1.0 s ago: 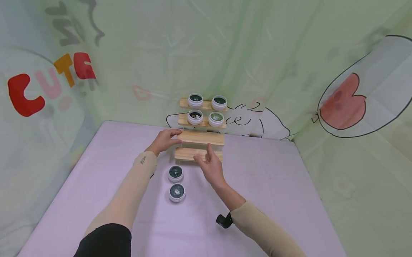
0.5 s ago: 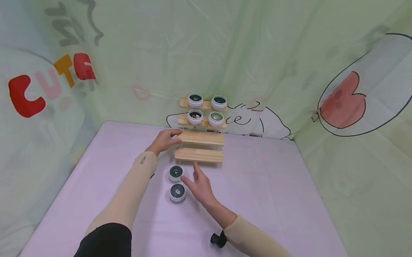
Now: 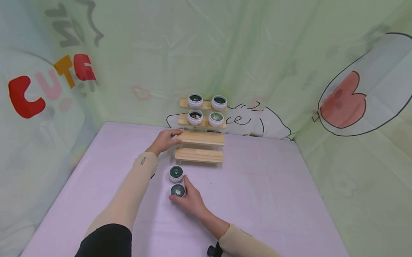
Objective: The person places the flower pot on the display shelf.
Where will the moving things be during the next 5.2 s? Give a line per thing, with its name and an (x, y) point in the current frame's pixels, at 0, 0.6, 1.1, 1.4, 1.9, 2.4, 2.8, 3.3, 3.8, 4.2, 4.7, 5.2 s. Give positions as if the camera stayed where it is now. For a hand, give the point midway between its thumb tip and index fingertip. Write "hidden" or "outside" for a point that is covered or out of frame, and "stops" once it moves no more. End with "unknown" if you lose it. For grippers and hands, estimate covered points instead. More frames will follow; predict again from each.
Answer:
small white flower pot: (178, 193) (178, 192) (179, 191) (182, 186) (188, 170) (193, 150) (194, 142) (194, 138) (194, 135) stops
right hand: (187, 183) (189, 187) (189, 187) (192, 182) (198, 167) (204, 146) (205, 139) (204, 136) (204, 133) (205, 131) (205, 131) (206, 140)

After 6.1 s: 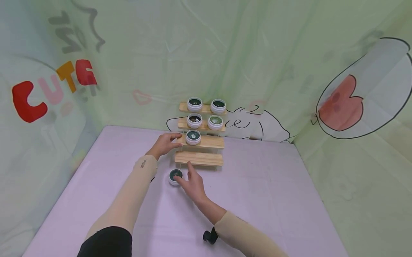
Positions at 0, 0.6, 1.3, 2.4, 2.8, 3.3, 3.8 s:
small white flower pot: (176, 177) (176, 177) (176, 176) (201, 162) (212, 145) (212, 140) (212, 139)
right hand: (191, 168) (189, 176) (187, 174) (212, 160) (222, 144) (220, 140) (222, 136)

